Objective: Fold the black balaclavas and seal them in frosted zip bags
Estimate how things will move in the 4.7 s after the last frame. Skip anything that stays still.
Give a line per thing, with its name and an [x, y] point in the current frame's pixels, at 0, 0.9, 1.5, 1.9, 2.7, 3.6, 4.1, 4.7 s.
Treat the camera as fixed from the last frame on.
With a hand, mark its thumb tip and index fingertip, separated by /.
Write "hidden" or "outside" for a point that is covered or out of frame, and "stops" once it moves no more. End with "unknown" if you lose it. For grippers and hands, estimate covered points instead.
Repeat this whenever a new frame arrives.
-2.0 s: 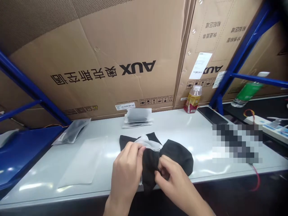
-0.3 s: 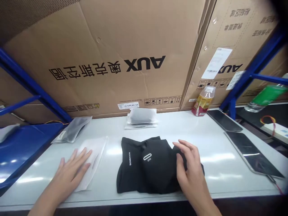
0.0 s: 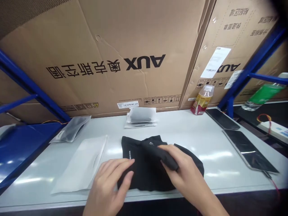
black balaclava with white logos: [160, 162] [137, 174] [152, 179] [162, 170] [161, 156] [164, 170] [165, 176] [165, 176]
frosted zip bag: [143, 114] [143, 114] [143, 114] [143, 114] [143, 114] [143, 114] [141, 113] [154, 151]
left hand: [130, 174]/[135, 161] [76, 182]/[107, 181] [117, 147]/[117, 140] [129, 142]/[127, 128] [131, 173]/[138, 175] [158, 153]/[159, 138] [160, 185]/[163, 160] [139, 172]/[148, 169]
right hand: [162, 162]/[154, 152] [165, 156]/[170, 157] [176, 165]/[176, 161] [192, 144]/[187, 140] [202, 177]/[184, 168] [177, 146]/[174, 139] [142, 120]/[141, 115] [161, 169]/[156, 169]

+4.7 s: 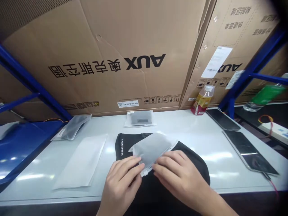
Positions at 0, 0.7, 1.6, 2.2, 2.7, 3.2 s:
plain black balaclava: hidden [143, 154] [150, 169] [206, 146] [201, 146] [202, 147]
frosted zip bag: [152, 150] [142, 152] [149, 166] [102, 162] [81, 161] [84, 157]
left hand: [137, 171]/[145, 167] [121, 168]/[130, 169] [137, 151]/[135, 154] unknown
right hand: [158, 168]/[154, 168] [174, 145]/[168, 147] [160, 164]/[160, 159] [213, 144]/[212, 138] [208, 144]/[211, 137] [209, 144]/[212, 138]

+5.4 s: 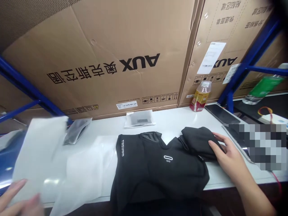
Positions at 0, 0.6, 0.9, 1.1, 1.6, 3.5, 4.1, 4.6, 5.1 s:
plain black balaclava: [202, 143] [200, 142] [200, 142] [200, 143] [176, 167] [165, 173] [165, 168] [163, 162] [163, 162]
frosted zip bag: hidden [86, 169] [91, 160] [94, 158] [89, 156] stops
frosted zip bag with white label: [140, 119] [140, 119] [140, 119] [140, 119] [140, 119] [140, 119] [140, 119] [140, 119] [146, 110]
right hand: [208, 140]/[210, 133] [209, 140]/[211, 133] [209, 140]/[211, 133] [208, 140]/[210, 133] [187, 142]/[183, 135] [209, 155]/[202, 141] [191, 149]/[187, 136] [174, 167]/[166, 151] [188, 153]/[181, 144]

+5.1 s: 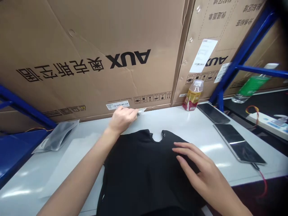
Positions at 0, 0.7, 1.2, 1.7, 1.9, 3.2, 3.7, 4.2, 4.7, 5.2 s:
thin wrinkled black balaclava: hidden [137, 172] [143, 167] [147, 179] [147, 185] hidden hidden [156, 193] [153, 191] [141, 192]
frosted zip bag with white label: [137, 112] [136, 170] [143, 165] [147, 174] [144, 170] hidden [72, 166] [71, 159] stops
left hand: [138, 117]/[139, 116] [157, 197]/[165, 198] [109, 174]/[115, 174] [131, 186]/[133, 194] [136, 181]/[137, 185] unknown
right hand: [180, 160]/[173, 150] [170, 192]/[165, 198] [181, 180]/[182, 196] [184, 188]/[176, 189] [162, 180]/[151, 174] unknown

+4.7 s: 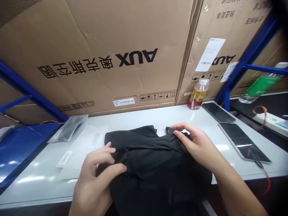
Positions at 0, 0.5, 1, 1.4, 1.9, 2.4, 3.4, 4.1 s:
thin wrinkled black balaclava: [158, 174] [148, 170] [163, 165] [165, 164] [164, 164] [155, 165] [160, 157] [158, 154]
left hand: [114, 168]/[125, 171] [151, 143]/[158, 156] [136, 169]/[143, 159] [136, 150]/[136, 134] [116, 178]/[117, 181] [128, 136]/[123, 141] [139, 180]/[144, 154] [146, 172]/[147, 146]
right hand: [175, 129]/[171, 129] [158, 163]/[153, 127] [178, 138]/[179, 147] [182, 139]/[190, 152] [186, 132]/[186, 127] [149, 134]/[148, 132] [174, 131]/[174, 126] [172, 125]/[170, 125]

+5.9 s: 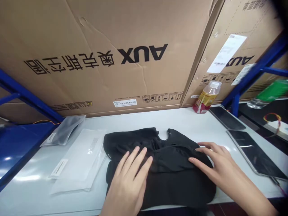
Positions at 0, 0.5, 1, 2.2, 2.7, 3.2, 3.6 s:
thin wrinkled black balaclava: [158, 159] [152, 158] [151, 156] [156, 160] stops
frosted zip bag with white label: [79, 156] [79, 156] [79, 156] [86, 154] [84, 160] [137, 175] [141, 175]
left hand: [139, 171]/[150, 156] [148, 171]/[158, 160] [133, 180]/[139, 160] [93, 156]/[91, 152] [81, 166]/[82, 171] [132, 194]/[132, 189] [130, 187]/[137, 168]
right hand: [191, 158]/[194, 152] [157, 167]/[151, 154] [164, 154]/[173, 161] [174, 162]/[167, 147] [172, 165]/[165, 152] [143, 175]/[149, 194] [154, 176]/[168, 188]

